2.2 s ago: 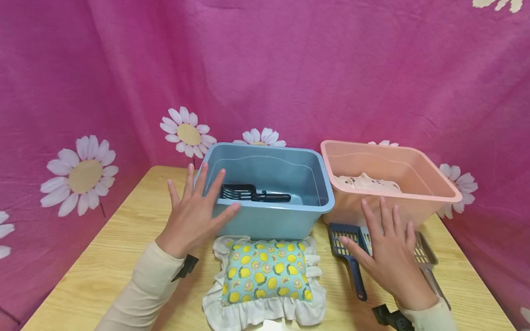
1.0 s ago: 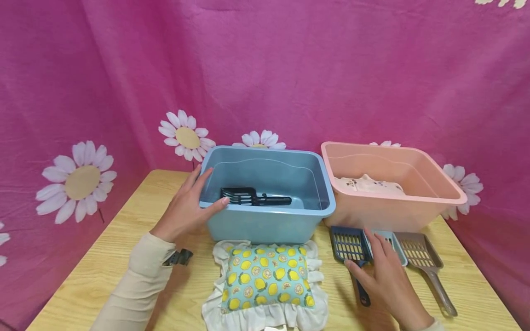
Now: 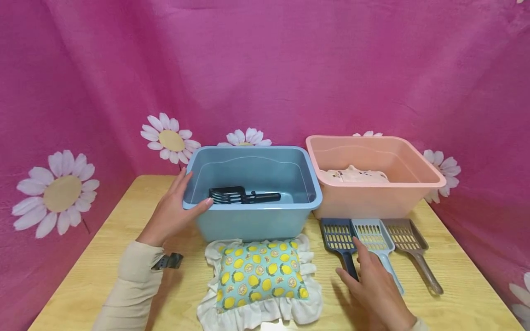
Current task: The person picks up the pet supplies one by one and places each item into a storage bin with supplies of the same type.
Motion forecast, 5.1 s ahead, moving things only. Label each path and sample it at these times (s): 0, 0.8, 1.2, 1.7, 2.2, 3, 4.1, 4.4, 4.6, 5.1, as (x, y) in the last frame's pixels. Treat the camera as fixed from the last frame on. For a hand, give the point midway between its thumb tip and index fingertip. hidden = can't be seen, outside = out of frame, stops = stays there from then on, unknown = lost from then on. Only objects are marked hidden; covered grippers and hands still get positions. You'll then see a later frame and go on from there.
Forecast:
dark blue litter scoop: (341, 247) (341, 247) (342, 248) (346, 249) (348, 247) (355, 239) (368, 238) (381, 235) (384, 231) (378, 218)
right hand: (346, 249) (348, 257) (350, 258) (357, 257) (361, 253) (372, 248) (391, 244) (405, 243) (408, 241) (405, 229)

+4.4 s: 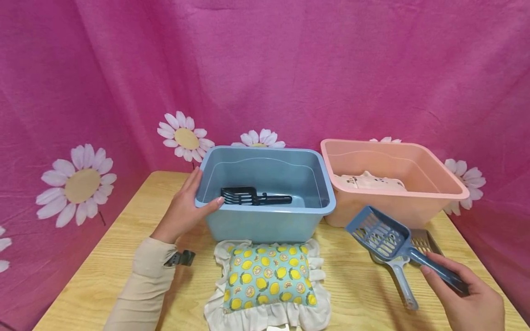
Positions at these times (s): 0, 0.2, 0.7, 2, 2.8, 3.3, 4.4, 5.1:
dark blue litter scoop: (397, 245) (400, 241) (395, 227) (344, 189) (308, 184) (293, 180) (264, 180) (259, 183)
right hand: (423, 255) (426, 253) (424, 241) (371, 197) (333, 186) (318, 180) (289, 178) (285, 180)

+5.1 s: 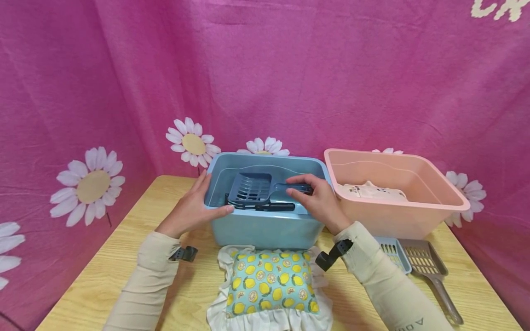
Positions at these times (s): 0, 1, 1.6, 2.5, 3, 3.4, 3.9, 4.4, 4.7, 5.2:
right hand: (290, 186) (284, 182) (285, 181) (301, 187) (321, 202) (344, 213) (359, 233) (373, 249) (379, 257) (389, 266)

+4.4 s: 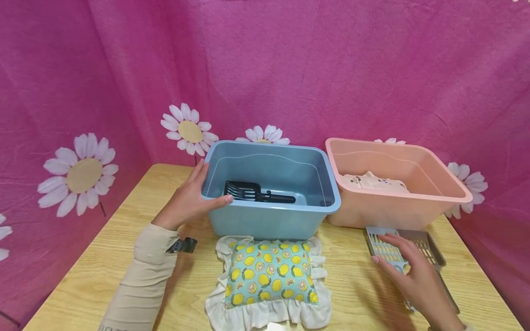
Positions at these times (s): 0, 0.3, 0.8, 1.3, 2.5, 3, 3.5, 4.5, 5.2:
light blue litter scoop: (393, 258) (393, 258) (393, 258) (393, 258) (393, 259) (391, 261) (391, 262) (393, 256) (397, 248)
right hand: (374, 242) (380, 250) (389, 258) (392, 263) (393, 274) (399, 276) (402, 275) (405, 266) (411, 260)

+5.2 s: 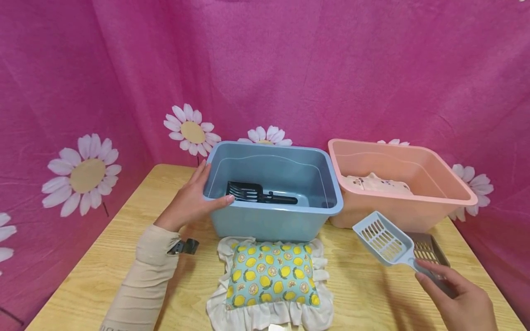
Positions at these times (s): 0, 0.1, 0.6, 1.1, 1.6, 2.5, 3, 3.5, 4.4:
light blue litter scoop: (400, 251) (401, 249) (404, 242) (400, 229) (392, 213) (362, 193) (345, 185) (330, 178) (298, 168)
right hand: (414, 263) (415, 261) (419, 254) (417, 241) (408, 226) (380, 204) (362, 195) (348, 188) (316, 176)

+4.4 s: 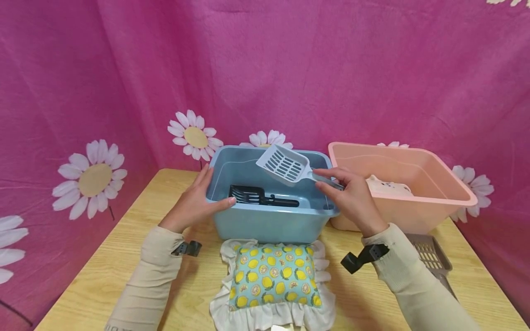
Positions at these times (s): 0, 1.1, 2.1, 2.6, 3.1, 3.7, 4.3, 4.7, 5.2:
light blue litter scoop: (298, 170) (270, 177) (267, 186) (265, 190) (259, 202) stops
right hand: (316, 178) (290, 179) (287, 186) (285, 188) (283, 185) (283, 184) (290, 179) (301, 183) (325, 189)

